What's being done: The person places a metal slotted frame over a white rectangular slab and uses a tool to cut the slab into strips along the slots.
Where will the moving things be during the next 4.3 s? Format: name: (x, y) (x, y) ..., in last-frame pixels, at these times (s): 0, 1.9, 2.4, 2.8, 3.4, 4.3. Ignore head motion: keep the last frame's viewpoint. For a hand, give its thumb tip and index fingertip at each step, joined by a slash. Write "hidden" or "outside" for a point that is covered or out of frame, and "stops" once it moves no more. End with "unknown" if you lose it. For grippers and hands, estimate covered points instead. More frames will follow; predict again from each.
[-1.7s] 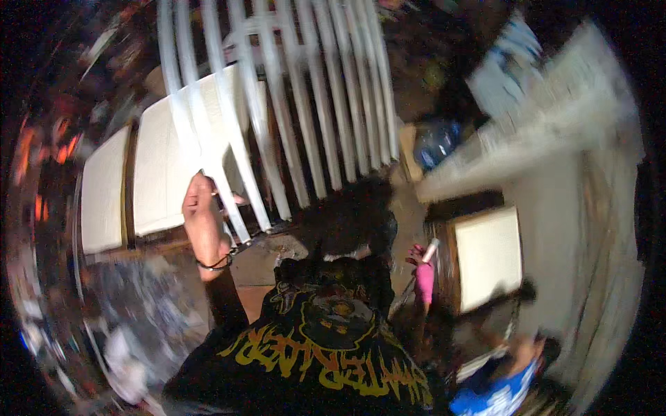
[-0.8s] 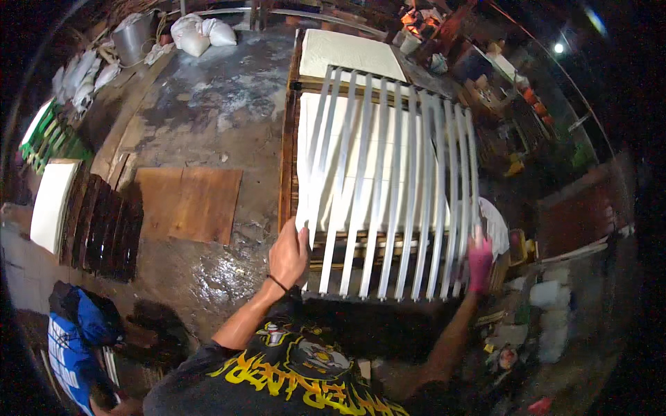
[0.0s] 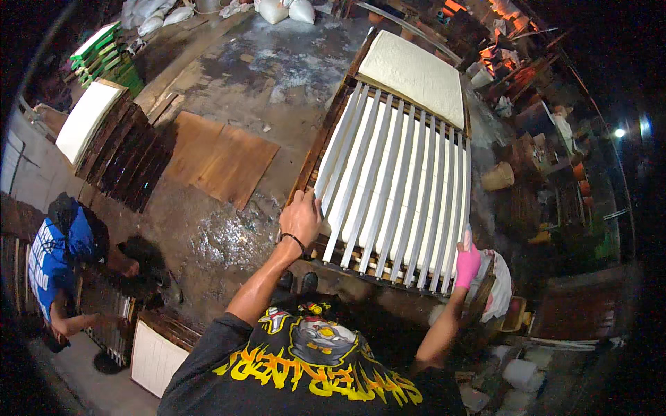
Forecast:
metal slotted frame: (401, 185) (393, 190) (387, 193) (389, 203) (393, 195) (409, 225)
knife with pale handle: (467, 244) (443, 268) (498, 285) (488, 242) (396, 106) (436, 272)
left hand: (318, 201)/(312, 193) (290, 226)/(293, 222) (280, 188)/(275, 197) (327, 173)/(319, 142) (341, 181)/(320, 147) (350, 199)/(332, 162)
right hand: (459, 243)/(466, 240) (441, 279)/(458, 263) (489, 283)/(496, 273) (495, 246)/(500, 236) (387, 102)/(389, 103) (419, 257)/(419, 249)

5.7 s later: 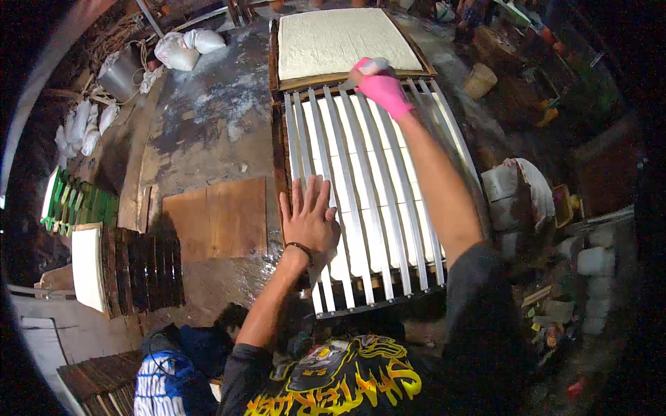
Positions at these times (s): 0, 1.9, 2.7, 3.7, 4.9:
metal slotted frame: (373, 187) (376, 186) (385, 200) (388, 225) (419, 250)
knife with pale handle: (362, 73) (467, 190) (438, 310) (424, 257) (499, 409)
left hand: (331, 201)/(325, 174) (364, 203)/(355, 173) (367, 205)/(365, 189) (358, 230)/(356, 219) (361, 265)/(363, 240)
right hand: (352, 68)/(359, 72) (455, 179)/(451, 174) (441, 287)/(437, 306) (416, 240)/(417, 250) (495, 391)/(488, 393)

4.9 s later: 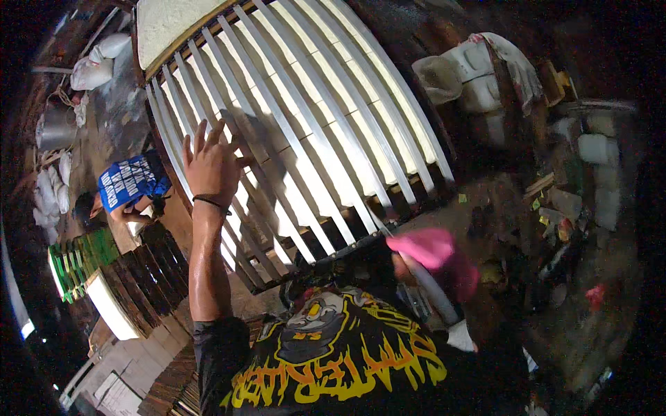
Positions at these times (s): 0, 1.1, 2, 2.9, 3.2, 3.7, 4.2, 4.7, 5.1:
metal slotted frame: (291, 133) (292, 130) (287, 137) (288, 122) (277, 125) (263, 146) (184, 203) (201, 245) (217, 239)
knife with pale handle: (414, 266) (451, 246) (427, 213) (366, 63) (465, 211) (354, 227) (240, 240) (169, 246) (202, 233)
left hand: (243, 163)/(239, 145) (235, 163)/(230, 141) (240, 173)/(234, 151) (242, 167)/(235, 149) (227, 172)/(215, 151) (238, 235)/(238, 238) (194, 258)/(203, 256) (233, 285)/(242, 289) (238, 276)/(242, 280)
right hand: (391, 242)/(398, 248) (419, 223)/(421, 217) (403, 186)/(401, 197) (354, 70)/(358, 69) (428, 188)/(429, 187) (350, 167)/(355, 164) (227, 245)/(238, 239) (172, 262)/(185, 260) (201, 246)/(210, 244)

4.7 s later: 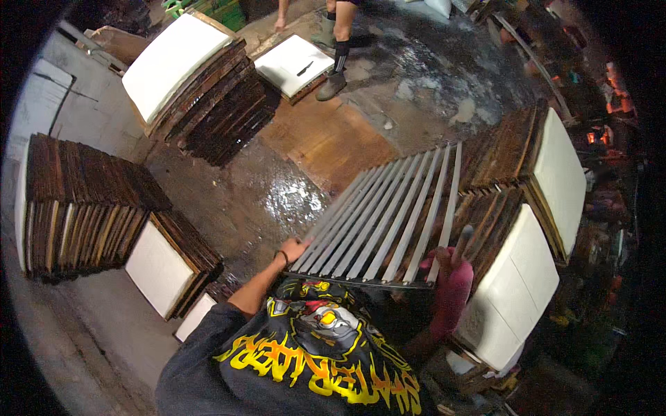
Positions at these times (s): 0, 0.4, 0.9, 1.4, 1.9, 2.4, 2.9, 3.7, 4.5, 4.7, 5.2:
metal slotted frame: (385, 216) (383, 222) (403, 221) (464, 170) (482, 91) (470, 26) outside outside outside outside outside
knife with pale handle: (461, 248) (457, 261) (479, 281) (539, 233) (549, 107) (520, 25) outside outside outside outside outside
left hand: (310, 238)/(300, 243) (307, 228)/(299, 230) (325, 206)/(316, 203) (411, 145)/(406, 142) (422, 94)/(415, 97) (438, 45)/(430, 47) (405, 3)/(400, 10) outside/(432, 8) outside/(380, 2) outside/(394, 7) outside
right hand: (438, 250)/(433, 257) (442, 261)/(435, 261) (457, 282)/(449, 284) (517, 220)/(511, 225) (539, 111)/(535, 116) (520, 25)/(519, 30) outside outside outside outside outside

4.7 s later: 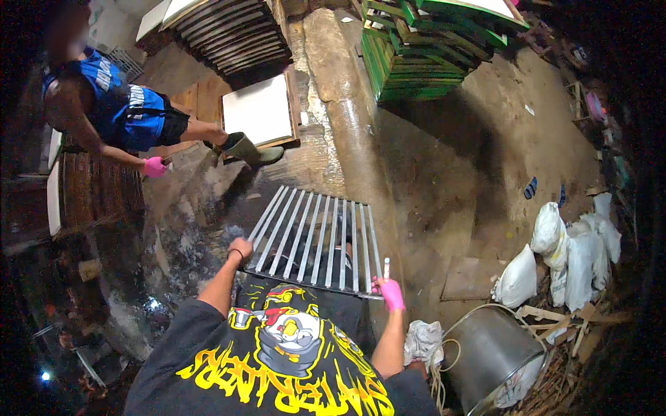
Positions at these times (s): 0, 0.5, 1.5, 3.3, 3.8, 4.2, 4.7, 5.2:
metal slotted frame: (317, 237) (330, 226) (300, 195) (255, 119) (258, 118) (255, 118) (262, 119) (257, 125)
knife with pale handle: (386, 272) (404, 253) (384, 204) (309, 117) (302, 116) (301, 115) (301, 134) (304, 133)
left hand: (247, 243)/(241, 246) (261, 247)/(257, 250) (245, 235)/(244, 237) (219, 152)/(218, 151) (230, 154)/(229, 153) (229, 153)/(228, 153) (229, 159)/(227, 157) (225, 155)/(223, 153)
right hand: (375, 280)/(371, 280) (398, 260)/(396, 265) (382, 219)/(383, 218) (304, 121)/(309, 118) (299, 119)/(304, 115) (297, 117)/(303, 113) (296, 132)/(298, 125) (299, 135)/(303, 132)

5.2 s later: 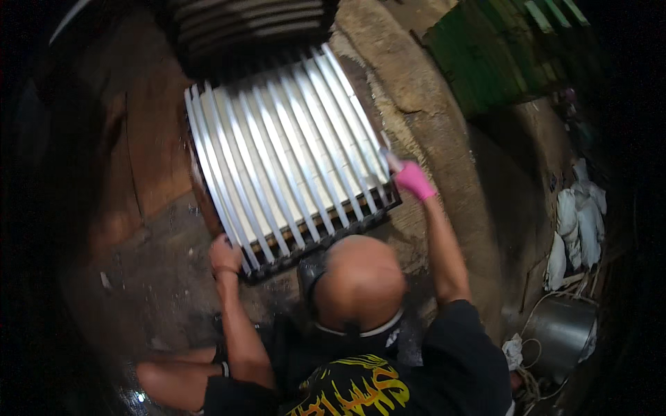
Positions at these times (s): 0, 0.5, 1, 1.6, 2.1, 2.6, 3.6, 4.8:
metal slotted frame: (286, 158) (272, 146) (266, 147) (268, 144) (266, 143) (267, 150) (258, 150) (265, 159)
knife with pale handle: (392, 160) (315, 56) (198, 69) (269, 283) (203, 73) (247, 224) (296, 273) (249, 72)
left hand: (225, 242)/(218, 238) (186, 155)/(163, 150) (209, 176)/(179, 174) (210, 167)/(180, 165) (210, 173)/(180, 170) (206, 170)/(178, 168) (216, 172)/(205, 153) (222, 173)/(213, 154)
right hand: (384, 166)/(384, 159) (297, 46)/(300, 58) (190, 72)/(194, 73) (260, 269)/(252, 264) (192, 81)/(194, 75) (240, 215)/(236, 206) (284, 256)/(275, 247) (240, 77)/(242, 73)

